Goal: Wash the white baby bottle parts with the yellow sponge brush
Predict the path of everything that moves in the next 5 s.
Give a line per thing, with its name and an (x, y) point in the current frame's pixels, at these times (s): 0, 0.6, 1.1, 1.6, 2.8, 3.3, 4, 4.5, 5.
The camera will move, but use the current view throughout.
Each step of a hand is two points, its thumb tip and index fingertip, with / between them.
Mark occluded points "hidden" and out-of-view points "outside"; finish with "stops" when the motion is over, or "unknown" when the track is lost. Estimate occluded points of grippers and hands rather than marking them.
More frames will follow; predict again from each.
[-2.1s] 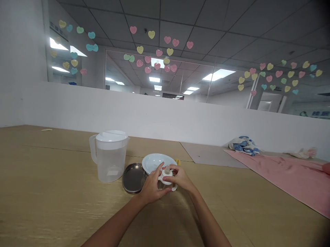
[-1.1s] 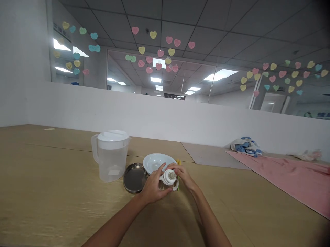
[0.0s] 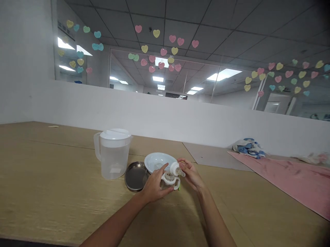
white bottle collar ring: (175, 169) (181, 159) (177, 162) (174, 165) (174, 165) (172, 165) (178, 162) (170, 165) (166, 173)
left hand: (174, 189)/(168, 164) (174, 189)/(168, 164) (174, 189)/(169, 164) (174, 189)/(169, 165) (174, 190)/(172, 168) (173, 190)/(172, 169) (174, 190)/(171, 169) (167, 178)/(167, 163) (167, 177)/(169, 167)
right hand: (180, 164)/(178, 162) (187, 159)/(187, 157) (180, 161)/(181, 160) (176, 163)/(178, 161) (176, 164)/(178, 158) (174, 166)/(173, 164) (183, 160)/(183, 161) (175, 165)/(175, 163) (170, 174)/(168, 164)

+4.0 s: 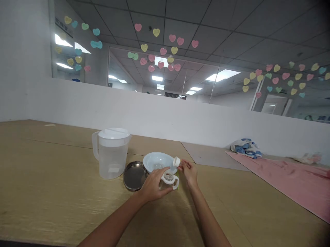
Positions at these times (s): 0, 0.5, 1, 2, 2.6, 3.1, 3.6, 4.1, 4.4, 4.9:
translucent pitcher with white lid: (113, 153) (113, 153) (113, 153) (113, 153) (113, 153) (114, 153) (121, 148) (129, 146) (133, 145) (135, 145)
white bottle collar ring: (176, 162) (168, 164) (165, 172) (153, 161) (150, 167) (157, 164) stops
left hand: (172, 189)/(170, 168) (166, 178)/(166, 163) (166, 177)/(168, 167) (155, 163)/(153, 156) (154, 167)/(152, 167) (129, 151)/(107, 149) (130, 153)/(113, 146) (133, 155)/(132, 146) (135, 157)/(136, 148) (137, 157)/(138, 149)
right hand: (182, 160)/(182, 161) (174, 164)/(174, 162) (169, 173)/(167, 163) (176, 162)/(177, 164) (173, 166)/(171, 166) (175, 165)/(173, 162) (175, 165)/(173, 164) (172, 177)/(171, 174) stops

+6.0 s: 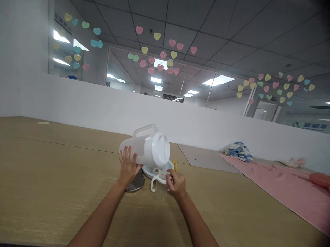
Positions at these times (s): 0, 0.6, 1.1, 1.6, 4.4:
translucent pitcher with white lid: (145, 150) hidden hidden hidden (111, 152)

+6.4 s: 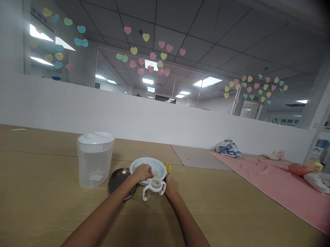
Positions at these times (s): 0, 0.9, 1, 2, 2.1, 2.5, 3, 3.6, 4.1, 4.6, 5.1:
yellow sponge brush with green handle: (168, 170) (174, 166) (173, 160) (166, 154) (168, 153) (171, 153) (172, 153) (162, 157) (161, 158) stops
clear bottle nipple with straw: hidden (149, 164) (149, 163) (159, 167) (160, 166) (162, 165) (158, 157) (153, 156) (151, 157) (150, 156) (148, 157)
left hand: (151, 176)/(151, 175) (149, 163)/(149, 166) (148, 162)/(148, 165) (151, 162)/(150, 161) (151, 164)/(149, 160) (160, 170)/(160, 165) (159, 160)/(161, 163) (156, 158)/(157, 160) (155, 159)/(154, 161) (153, 160)/(153, 158) (149, 160)/(149, 160)
right hand: (163, 180)/(163, 179) (172, 174)/(171, 170) (173, 172)/(173, 165) (164, 166)/(162, 170) (165, 165)/(164, 169) (166, 165)/(166, 167) (171, 162)/(166, 163) (167, 166)/(165, 170) (167, 167)/(165, 169) (168, 169)/(169, 173) (169, 169)/(169, 173)

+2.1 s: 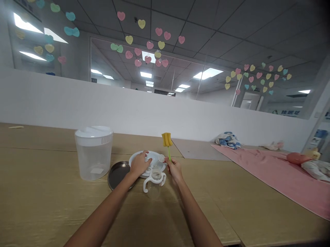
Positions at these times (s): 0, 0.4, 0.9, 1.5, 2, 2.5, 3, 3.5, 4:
yellow sponge brush with green handle: (168, 145) (171, 145) (172, 146) (162, 149) (161, 151) stops
clear bottle nipple with straw: (160, 158) (162, 157) (158, 150) (153, 149) (151, 149) (149, 149) (148, 150) (147, 152) (146, 157)
left hand: (151, 157)/(149, 153) (160, 162)/(160, 157) (159, 152)/(161, 156) (156, 151)/(157, 152) (154, 152)/(154, 153) (153, 152)/(152, 151) (149, 153)/(149, 153) (148, 157)/(148, 156) (150, 160)/(151, 161)
right hand: (165, 157)/(164, 161) (166, 157)/(166, 159) (171, 154)/(166, 155) (167, 158)/(165, 162) (167, 159)/(165, 161) (168, 161)/(169, 165) stops

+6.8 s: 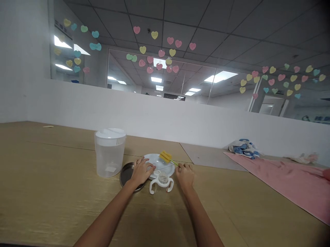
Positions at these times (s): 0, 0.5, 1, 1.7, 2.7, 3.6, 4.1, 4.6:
yellow sponge brush with green handle: (169, 160) (162, 163) (163, 160) (163, 162) (163, 165) (165, 159) (162, 164) (161, 161)
clear plastic bottle cap: (152, 165) (149, 164) (150, 159) (151, 158) (156, 163) (155, 156) (154, 160) (146, 160)
left hand: (154, 167)/(154, 168) (154, 167)/(155, 167) (154, 166)/(157, 161) (147, 158)/(148, 151) (152, 161)/(153, 156) (153, 162)/(156, 157) (150, 160)/(152, 154) (149, 160)/(144, 151)
right hand: (180, 166)/(178, 166) (174, 166)/(171, 165) (176, 166)/(173, 165) (175, 166)/(171, 168) (178, 167)/(175, 170) (178, 163)/(176, 168) (175, 166)/(174, 172) (176, 165)/(176, 169)

